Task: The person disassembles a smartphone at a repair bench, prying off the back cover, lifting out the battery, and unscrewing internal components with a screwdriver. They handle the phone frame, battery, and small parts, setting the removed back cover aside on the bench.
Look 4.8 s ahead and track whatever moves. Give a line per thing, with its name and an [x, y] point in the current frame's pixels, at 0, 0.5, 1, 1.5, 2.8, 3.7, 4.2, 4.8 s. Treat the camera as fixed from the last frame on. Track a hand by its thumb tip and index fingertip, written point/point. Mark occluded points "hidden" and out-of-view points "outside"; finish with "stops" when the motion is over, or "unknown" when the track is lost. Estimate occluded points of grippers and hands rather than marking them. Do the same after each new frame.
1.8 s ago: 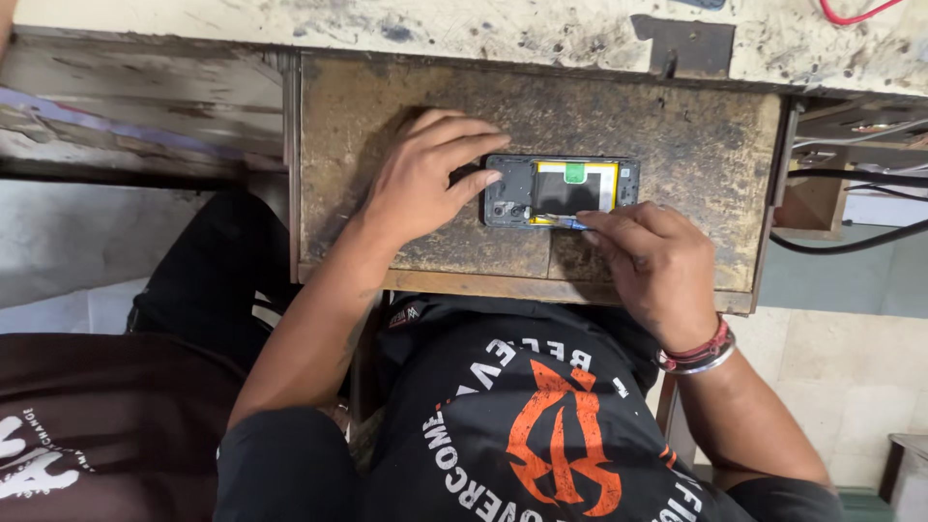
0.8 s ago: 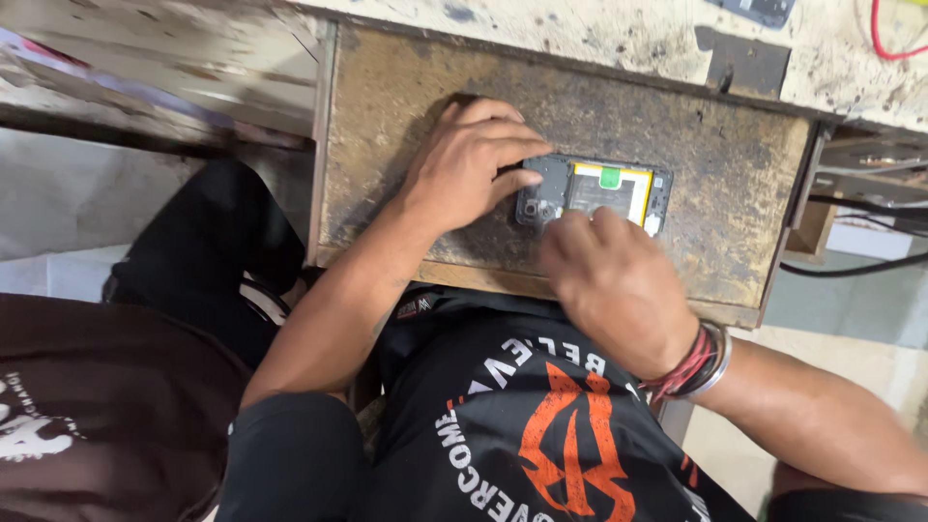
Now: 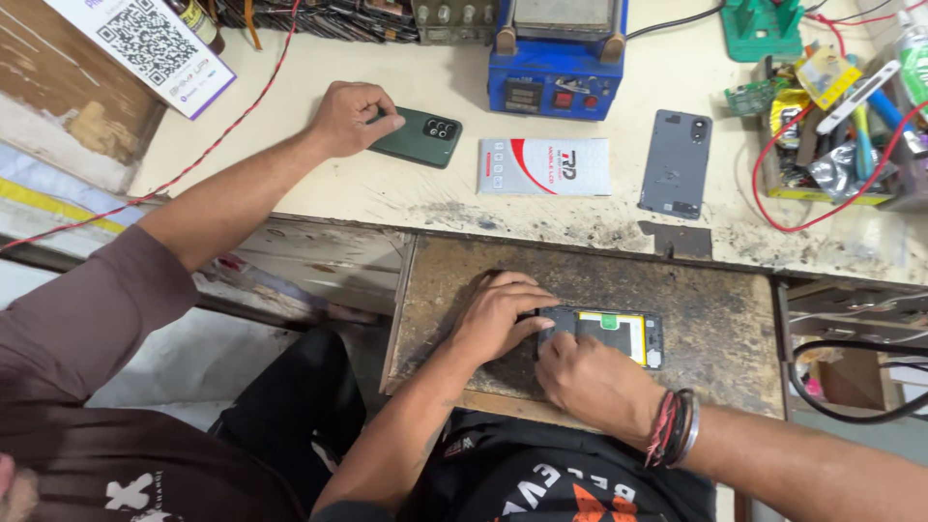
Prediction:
blue smartphone with open back: [600, 335] [617, 311] [615, 297] [620, 291] [616, 280] stops
left hand: [549, 324]/[552, 300] [576, 293]/[578, 271] [574, 274]/[575, 257] [578, 265]/[580, 249] [570, 257]/[572, 236] [556, 268]/[565, 245] [562, 262]/[563, 256] [557, 256]/[560, 250]
right hand: [569, 375]/[573, 364] [591, 338]/[600, 331] [588, 312]/[597, 305] [599, 305]/[603, 300] [598, 277]/[596, 270] [597, 267]/[594, 260] [592, 257]/[592, 251] [580, 274]/[571, 261]

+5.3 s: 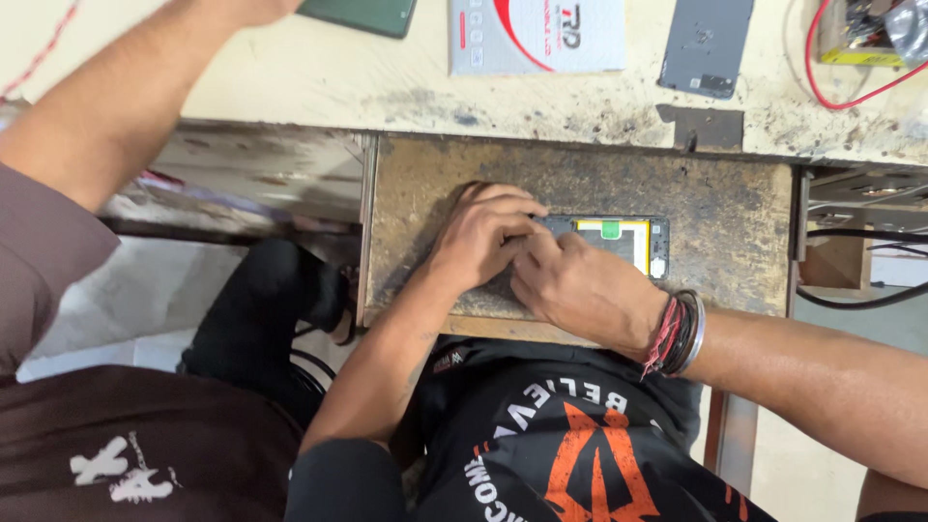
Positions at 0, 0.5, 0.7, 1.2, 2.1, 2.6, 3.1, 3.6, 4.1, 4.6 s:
blue smartphone with open back: [602, 242] [601, 239] [599, 238] [596, 243] [577, 240] [588, 250] stops
blue-handled repair tool: hidden hidden hidden hidden hidden [591, 243] [688, 234] [697, 230] [698, 238] [680, 232]
left hand: [523, 242]/[536, 232] [531, 246]/[539, 234] [528, 246]/[536, 238] [519, 251]/[533, 240] [528, 241]/[532, 230] [536, 240]/[539, 225] [615, 157]/[619, 149] [728, 20]/outside [592, 286]/[601, 200] [574, 283]/[591, 216]
right hand: [545, 286]/[550, 273] [556, 299]/[557, 286] [553, 298]/[558, 288] [550, 306]/[551, 292] [571, 288]/[540, 269] [578, 249]/[579, 237] [695, 236]/[701, 223] [714, 228]/[721, 214] [711, 240]/[718, 226] [686, 236]/[695, 221]

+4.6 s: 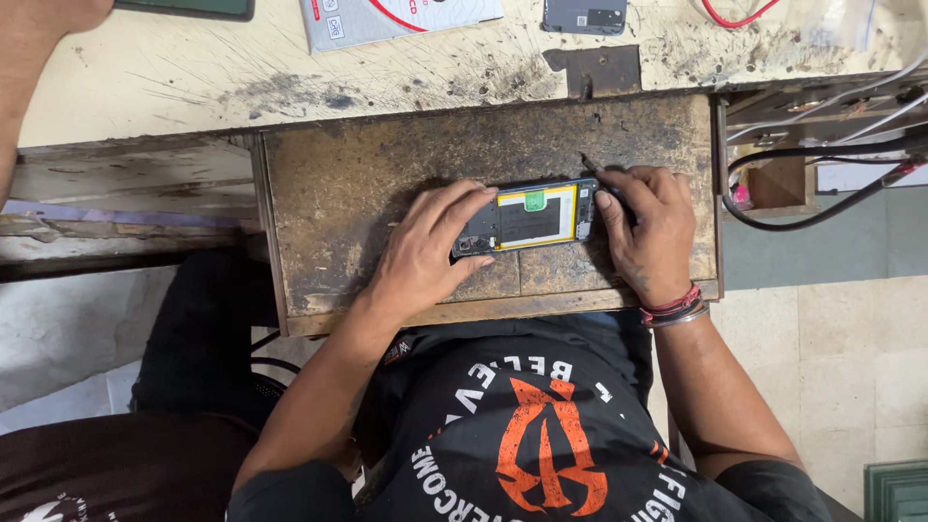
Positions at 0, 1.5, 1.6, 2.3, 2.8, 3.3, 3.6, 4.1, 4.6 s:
blue smartphone with open back: [525, 218] [510, 185] [490, 167] [480, 167] [488, 156] [491, 149] [484, 151] [487, 155] [474, 161]
left hand: [489, 265]/[488, 191] [519, 227]/[498, 137] [509, 207]/[463, 123] [501, 193]/[424, 125] [501, 194]/[420, 125] [502, 193]/[423, 126] [501, 189]/[421, 122] [507, 189]/[430, 126] [499, 187]/[417, 126]
right hand: [601, 194]/[607, 175] [567, 191]/[575, 163] [531, 227]/[529, 209] [492, 250]/[494, 239] [493, 244]/[497, 237] [496, 243]/[495, 241] [495, 240]/[493, 240] [497, 239]/[497, 241] [489, 238]/[492, 236]

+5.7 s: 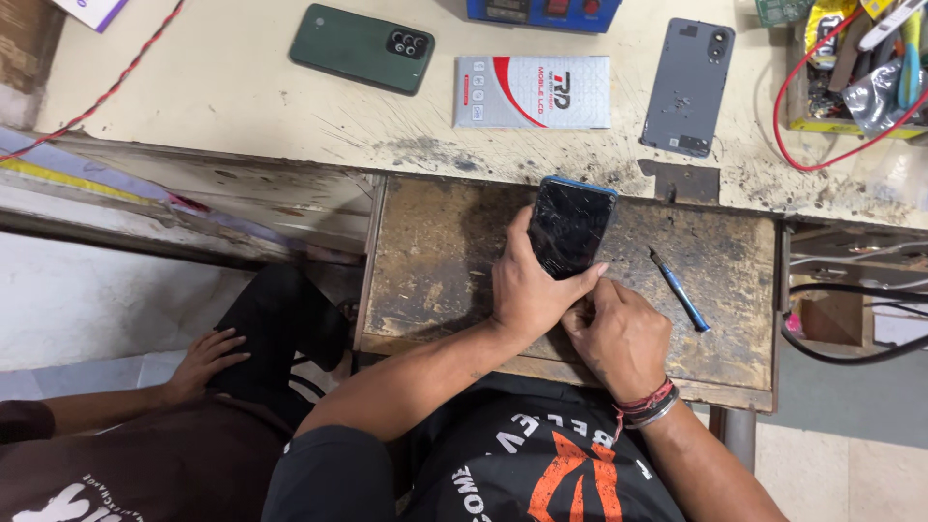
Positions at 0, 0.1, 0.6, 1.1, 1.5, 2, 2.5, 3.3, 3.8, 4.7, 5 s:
blue smartphone with open back: [570, 236] [571, 235] [568, 230] [573, 232] [544, 233] [530, 226] [574, 275] [582, 273] stops
left hand: [602, 268]/[530, 205] [601, 269]/[531, 205] [597, 265]/[530, 200] [599, 268]/[534, 199] [579, 261]/[511, 201] [562, 254]/[513, 196] [567, 288]/[586, 271] [574, 285]/[585, 277] [572, 281]/[584, 274] [576, 290]/[579, 269] [570, 262]/[601, 261]
right hand: [573, 304]/[594, 303] [575, 303]/[594, 302] [582, 298]/[586, 289] [573, 300]/[580, 291] [651, 239]/[648, 226] [664, 121]/[671, 96] [571, 334]/[556, 316] [541, 339]/[513, 308] [538, 331]/[512, 304] [541, 329]/[519, 304] [537, 300]/[543, 270]

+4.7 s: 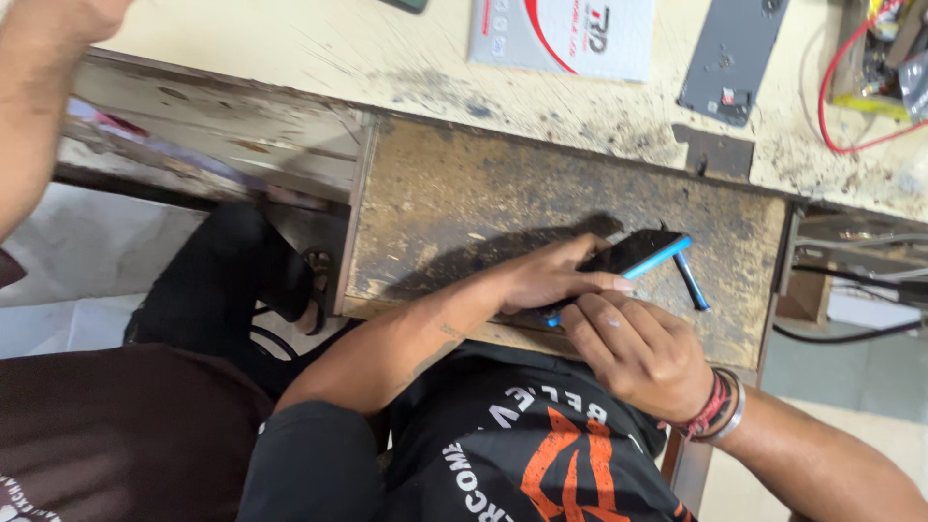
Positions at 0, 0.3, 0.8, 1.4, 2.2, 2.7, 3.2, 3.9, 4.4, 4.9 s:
blue smartphone with open back: [624, 268] [624, 262] [602, 273] [600, 269] [606, 293] [598, 296] [597, 276] [591, 273] [574, 250] [567, 237]
left hand: [621, 287]/[613, 258] [620, 257]/[639, 252] [614, 282]/[615, 264] [600, 277]/[602, 286] [596, 295]/[617, 299] [597, 290]/[630, 308] [589, 268]/[626, 281] [594, 266]/[616, 273] [577, 239]/[610, 248] [560, 222]/[616, 242]
right hand: [593, 335]/[574, 308] [587, 300]/[602, 270] [656, 264]/[673, 243] [644, 247]/[668, 234] [645, 286]/[695, 277] [641, 287]/[681, 283] [674, 254]/[694, 255] [670, 241]/[680, 238] [672, 229]/[671, 230] [736, 80]/[742, 81]

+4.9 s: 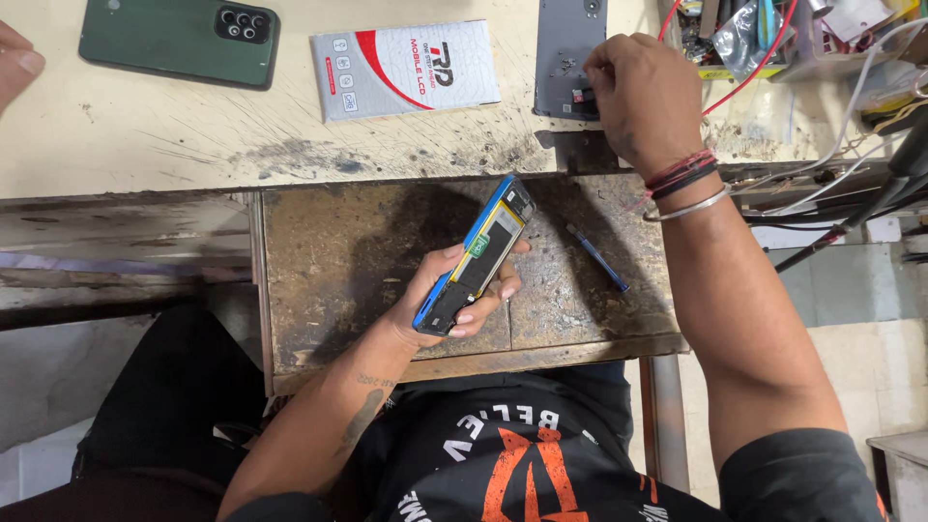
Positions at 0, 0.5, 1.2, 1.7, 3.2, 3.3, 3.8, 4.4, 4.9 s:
blue smartphone with open back: [474, 255] [481, 272] [486, 285] [486, 285] [528, 265] [527, 264] [500, 238] [494, 237] [478, 229]
left hand: [460, 243]/[525, 247] [466, 256]/[526, 268] [480, 279]/[540, 282] [465, 283]/[537, 287] [520, 291]/[528, 252] [520, 288]/[526, 250] [497, 263]/[500, 233] [491, 262]/[486, 226] [484, 259]/[480, 227]
right hand: [592, 67]/[598, 66] [527, 237]/[542, 199] [534, 257]/[561, 225] [541, 260]/[566, 245] [559, 248]/[589, 238] [558, 251]/[585, 236] [506, 299]/[528, 272] [498, 293]/[524, 290] [500, 299]/[518, 282]

